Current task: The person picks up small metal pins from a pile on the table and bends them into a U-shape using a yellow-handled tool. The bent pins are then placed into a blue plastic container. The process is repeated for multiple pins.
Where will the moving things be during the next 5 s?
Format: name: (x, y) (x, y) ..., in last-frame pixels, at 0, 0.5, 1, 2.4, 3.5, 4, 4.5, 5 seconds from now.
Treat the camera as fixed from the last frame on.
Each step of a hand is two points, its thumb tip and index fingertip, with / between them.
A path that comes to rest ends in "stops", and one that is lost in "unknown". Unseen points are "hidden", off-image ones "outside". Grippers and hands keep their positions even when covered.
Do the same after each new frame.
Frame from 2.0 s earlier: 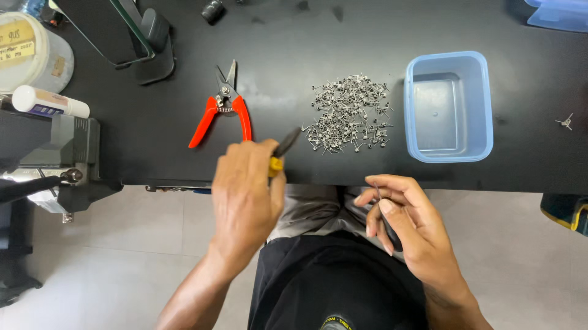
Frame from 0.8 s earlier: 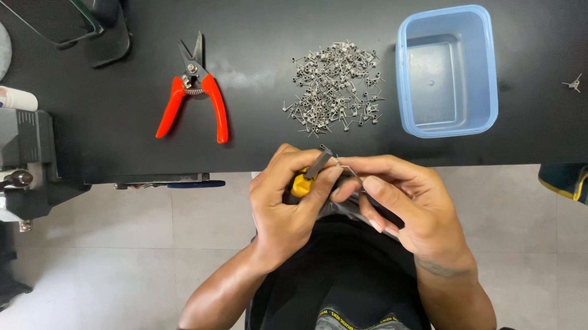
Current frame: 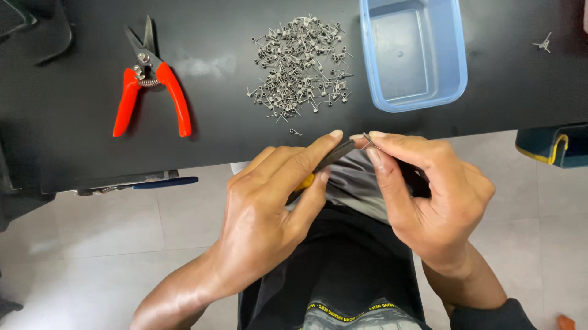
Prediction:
yellow-handled pliers: (310, 176) (326, 188) (330, 202) (332, 201) (314, 184) (285, 151) (297, 170) (311, 185)
black-handled metal rod tool: (404, 170) (412, 181) (409, 198) (406, 193) (414, 181) (362, 178) (374, 180) (393, 178)
small coiled metal pin: (368, 142) (379, 150) (395, 166) (396, 170) (409, 151) hidden hidden hidden
small coiled metal pin: (295, 132) (295, 132) (295, 132) (295, 132) (295, 132) (314, 146) (335, 161) (358, 153)
left hand: (323, 171)/(333, 135) (327, 182)/(343, 147) (338, 194)/(352, 163) (329, 191)/(354, 169) (312, 172)/(329, 143) (304, 140)/(299, 139) (330, 167)/(329, 165) (315, 181)/(329, 146)
right hand: (379, 148)/(384, 139) (386, 158)/(399, 152) (407, 172)/(409, 170) (407, 162)/(399, 177) (420, 153)/(425, 158) (346, 160)/(332, 143) (344, 171)/(342, 157) (361, 153)/(374, 148)

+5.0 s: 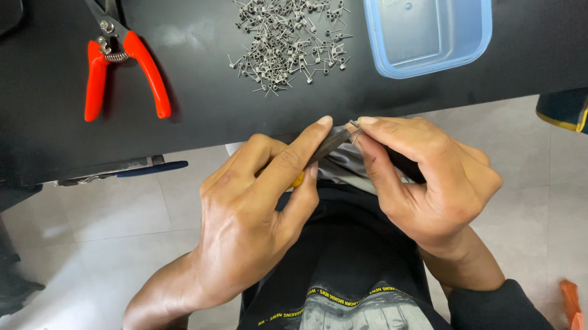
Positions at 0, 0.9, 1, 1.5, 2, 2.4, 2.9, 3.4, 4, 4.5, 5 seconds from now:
yellow-handled pliers: (302, 171) (316, 186) (318, 185) (323, 181) (329, 186) (325, 183) (327, 178) (326, 178) (111, 77) (102, 105) (304, 178)
black-handled metal rod tool: (397, 159) (406, 186) (406, 185) (397, 181) (404, 186) (406, 184) (407, 174) (416, 165) (442, 165) (449, 160) (439, 153)
red-handled snips: (114, 49) (114, 49) (114, 49) (114, 49) (114, 49) (114, 49) (114, 49) (114, 49) (114, 49) (132, 93) (324, 179)
small coiled metal pin: (356, 130) (385, 153) (386, 147) (387, 148) (394, 156) (398, 153) (403, 146) (413, 148) (452, 137) (467, 130) (458, 127)
left hand: (307, 165)/(321, 124) (324, 172)/(344, 145) (328, 173)/(342, 140) (321, 169)/(349, 141) (328, 173)/(355, 149) (314, 169)/(348, 142) (321, 160)/(354, 135) (324, 167)/(349, 134) (191, 73)/(79, 29) (152, 108)/(120, 89) (325, 208)/(336, 151)
right hand: (358, 131)/(374, 124) (399, 159)/(401, 157) (401, 154)/(400, 149) (406, 154)/(405, 147) (407, 156)/(404, 157) (409, 146)/(403, 152) (415, 140)/(418, 142) (430, 149)/(425, 149) (474, 147)/(474, 140) (490, 141)/(474, 141) (477, 130)/(459, 132)

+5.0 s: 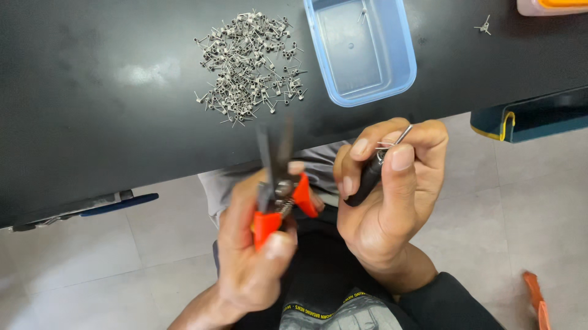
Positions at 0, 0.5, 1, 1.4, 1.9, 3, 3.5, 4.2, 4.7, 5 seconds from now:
yellow-handled pliers: (266, 199) (315, 216) (302, 222) (89, 159) (168, 123) (230, 222) (206, 197) (251, 191) (256, 205) (251, 206)
black-handled metal rod tool: (375, 169) (368, 172) (369, 173) (382, 158) (282, 153) (294, 187) (299, 183) (336, 168) (322, 181) (327, 189)
red-handled snips: (284, 199) (338, 194) (325, 200) (102, 126) (99, 118) stops
small coiled metal pin: (390, 146) (382, 145) (388, 145) (369, 40) stops
small coiled metal pin: hidden hidden hidden hidden hidden (247, 159) (266, 152) (293, 141) (306, 157) (303, 160)
left hand: (288, 225)/(293, 172) (360, 225)/(338, 162) (345, 227)/(323, 170) (132, 138)/(79, 114) (170, 114)/(167, 112) (218, 187)/(246, 168) (254, 183)/(258, 166) (260, 183)/(263, 141) (268, 192)/(273, 156) (265, 192)/(271, 158)
right hand: (399, 149)/(389, 150) (389, 150)/(383, 156) (394, 149)/(391, 155) (389, 133)/(396, 108) (279, 151)/(265, 129) (284, 169)/(259, 150) (285, 164)/(275, 154) (306, 153)/(317, 140) (321, 158)/(322, 153) (321, 161)/(316, 160)

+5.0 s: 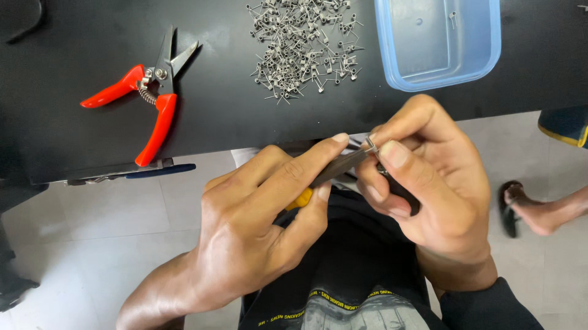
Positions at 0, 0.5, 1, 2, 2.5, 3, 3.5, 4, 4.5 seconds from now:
yellow-handled pliers: (306, 191) (311, 175) (313, 189) (277, 158) (240, 94) (219, 101) (267, 150) (289, 174) (295, 191)
black-handled metal rod tool: (393, 182) (382, 172) (395, 173) (414, 138) (350, 125) (338, 141) (374, 142) (383, 157) (389, 180)
small coiled metal pin: (372, 148) (373, 142) (384, 148) (409, 117) (431, 27) stops
small coiled metal pin: hidden hidden hidden hidden hidden hidden (328, 111) (340, 125) (366, 150)
left hand: (320, 177)/(334, 142) (312, 163)/(336, 133) (307, 175)/(336, 150) (284, 143)/(288, 107) (242, 85)/(243, 82) (252, 86)/(256, 87) (293, 139)/(289, 99) (303, 164)/(310, 126) (316, 178)/(329, 147)
right hand: (391, 151)/(383, 149) (387, 147)/(387, 143) (394, 139)/(383, 158) (421, 118)/(424, 128) (348, 121)/(336, 97) (318, 121)/(308, 115) (334, 115)/(338, 103) (353, 136)/(364, 119) (386, 150)/(380, 151)

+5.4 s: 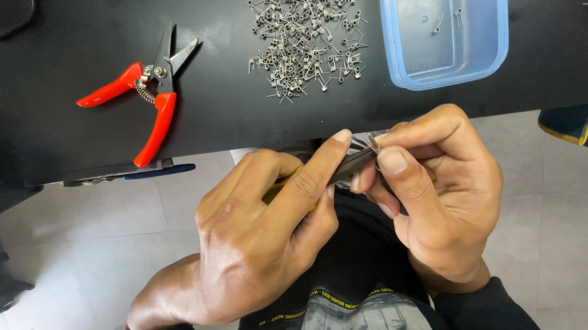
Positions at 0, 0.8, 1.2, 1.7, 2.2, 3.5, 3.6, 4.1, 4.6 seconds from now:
yellow-handled pliers: (316, 183) (311, 181) (290, 168) (235, 90) (299, 183) (307, 194) (307, 192) (310, 180) (320, 184)
black-handled metal rod tool: (385, 179) (411, 169) (415, 151) (360, 131) (358, 176) (399, 188) (401, 187) (388, 174) (395, 183)
small coiled metal pin: (376, 149) (382, 138) (406, 134) outside stops
small coiled metal pin: hidden hidden hidden hidden (313, 138) (379, 157) (379, 157) (378, 140) (381, 150)
left hand: (313, 166)/(340, 140) (309, 163)/(333, 135) (292, 151)/(301, 116) (246, 70)/(243, 76) (303, 153)/(300, 138) (316, 176)/(336, 146) (317, 175)/(336, 147) (316, 169)/(336, 140) (323, 168)/(347, 143)
right hand: (387, 150)/(390, 149) (386, 145)/(403, 134) (426, 132)/(429, 141) (363, 127)/(345, 93) (337, 146)/(307, 128) (397, 161)/(393, 159) (395, 159)/(392, 160) (398, 150)/(389, 138) (395, 151)/(393, 154)

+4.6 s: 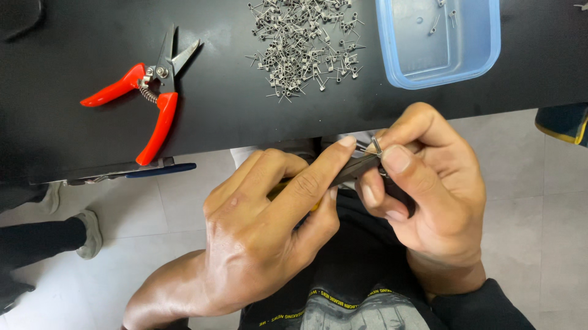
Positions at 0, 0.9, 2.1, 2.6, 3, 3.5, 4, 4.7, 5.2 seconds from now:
yellow-handled pliers: (319, 185) (313, 183) (281, 108) (242, 119) (268, 146) (273, 156) (292, 170) (301, 191) (313, 180)
black-handled metal rod tool: (391, 183) (412, 169) (397, 129) (339, 138) (339, 149) (371, 147) (388, 157) (395, 181) (387, 172)
small coiled metal pin: (379, 152) (386, 141) (447, 12) stops
small coiled metal pin: hidden hidden hidden hidden hidden (329, 114) (348, 125) (376, 157) (379, 145)
left hand: (322, 169)/(345, 145) (308, 167)/(334, 136) (294, 95)/(280, 92) (256, 104)/(247, 107) (276, 122)/(276, 124) (300, 140)/(292, 120) (301, 161)/(314, 120) (319, 178)/(338, 145) (311, 165)/(341, 138)
right hand: (392, 153)/(390, 156) (394, 143)/(405, 143) (397, 122)/(390, 93) (332, 131)/(318, 111) (318, 132)/(296, 108) (341, 121)/(335, 108) (353, 135)/(366, 122) (392, 155)/(386, 158) (395, 152)/(397, 144)

